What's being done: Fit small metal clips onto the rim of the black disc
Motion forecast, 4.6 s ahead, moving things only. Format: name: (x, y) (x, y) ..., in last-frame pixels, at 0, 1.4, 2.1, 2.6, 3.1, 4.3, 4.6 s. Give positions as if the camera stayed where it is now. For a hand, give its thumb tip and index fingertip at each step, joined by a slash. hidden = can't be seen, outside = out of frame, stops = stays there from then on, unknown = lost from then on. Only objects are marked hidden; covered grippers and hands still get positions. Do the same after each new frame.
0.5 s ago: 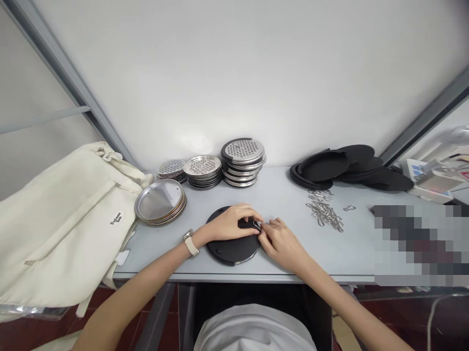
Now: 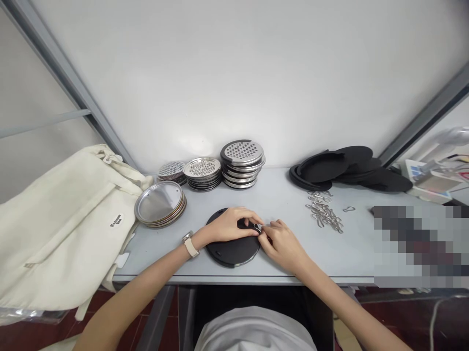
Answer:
left hand: (259, 235)/(264, 227) (259, 234)/(263, 227) (256, 234)/(262, 219) (258, 235)/(261, 223) (258, 235)/(262, 222) (256, 223)/(257, 224) (253, 220)/(253, 223)
right hand: (261, 232)/(266, 246) (261, 229)/(263, 237) stops

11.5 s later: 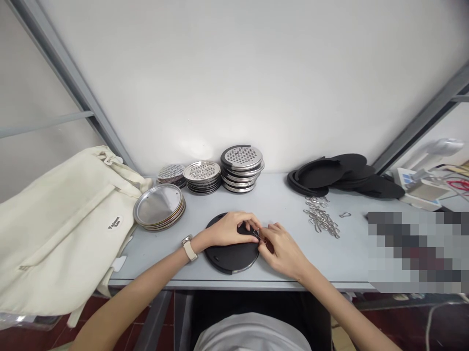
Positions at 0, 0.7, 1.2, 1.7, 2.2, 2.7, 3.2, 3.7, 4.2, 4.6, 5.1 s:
left hand: (257, 241)/(262, 230) (258, 241)/(261, 232) (257, 240)/(260, 231) (257, 239)/(256, 231) (256, 241)/(255, 230) (257, 240)/(249, 229) (255, 240)/(251, 231) (256, 240)/(254, 231) (255, 240)/(251, 231) (256, 240)/(254, 232) (257, 240)/(257, 233)

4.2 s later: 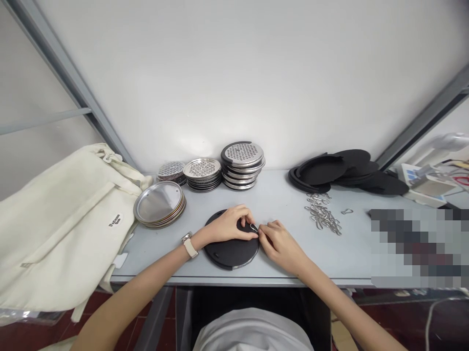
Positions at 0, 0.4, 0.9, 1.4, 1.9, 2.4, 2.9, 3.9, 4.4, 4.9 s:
left hand: (256, 237)/(252, 228) (257, 237)/(255, 229) (258, 237)/(258, 230) (257, 236)/(258, 230) (257, 236)/(254, 230) (257, 235)/(257, 229) (256, 225)/(257, 226) (255, 238)/(259, 229) (255, 238)/(260, 227) (258, 236)/(261, 225)

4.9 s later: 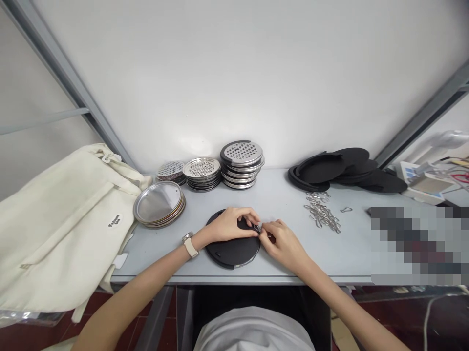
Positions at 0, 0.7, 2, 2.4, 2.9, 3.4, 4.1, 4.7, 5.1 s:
left hand: (257, 235)/(261, 224) (257, 234)/(262, 225) (255, 234)/(251, 227) (257, 234)/(253, 229) (258, 234)/(253, 227) (257, 235)/(253, 228) (258, 235)/(253, 227) (258, 233)/(256, 226) (257, 232)/(262, 224)
right hand: (261, 230)/(268, 243) (261, 232)/(267, 245) (261, 229)/(261, 234) (261, 230)/(262, 238) (259, 229)/(262, 237) (260, 229)/(262, 238) (262, 232)/(265, 242) (264, 230)/(271, 241) (262, 230)/(262, 238)

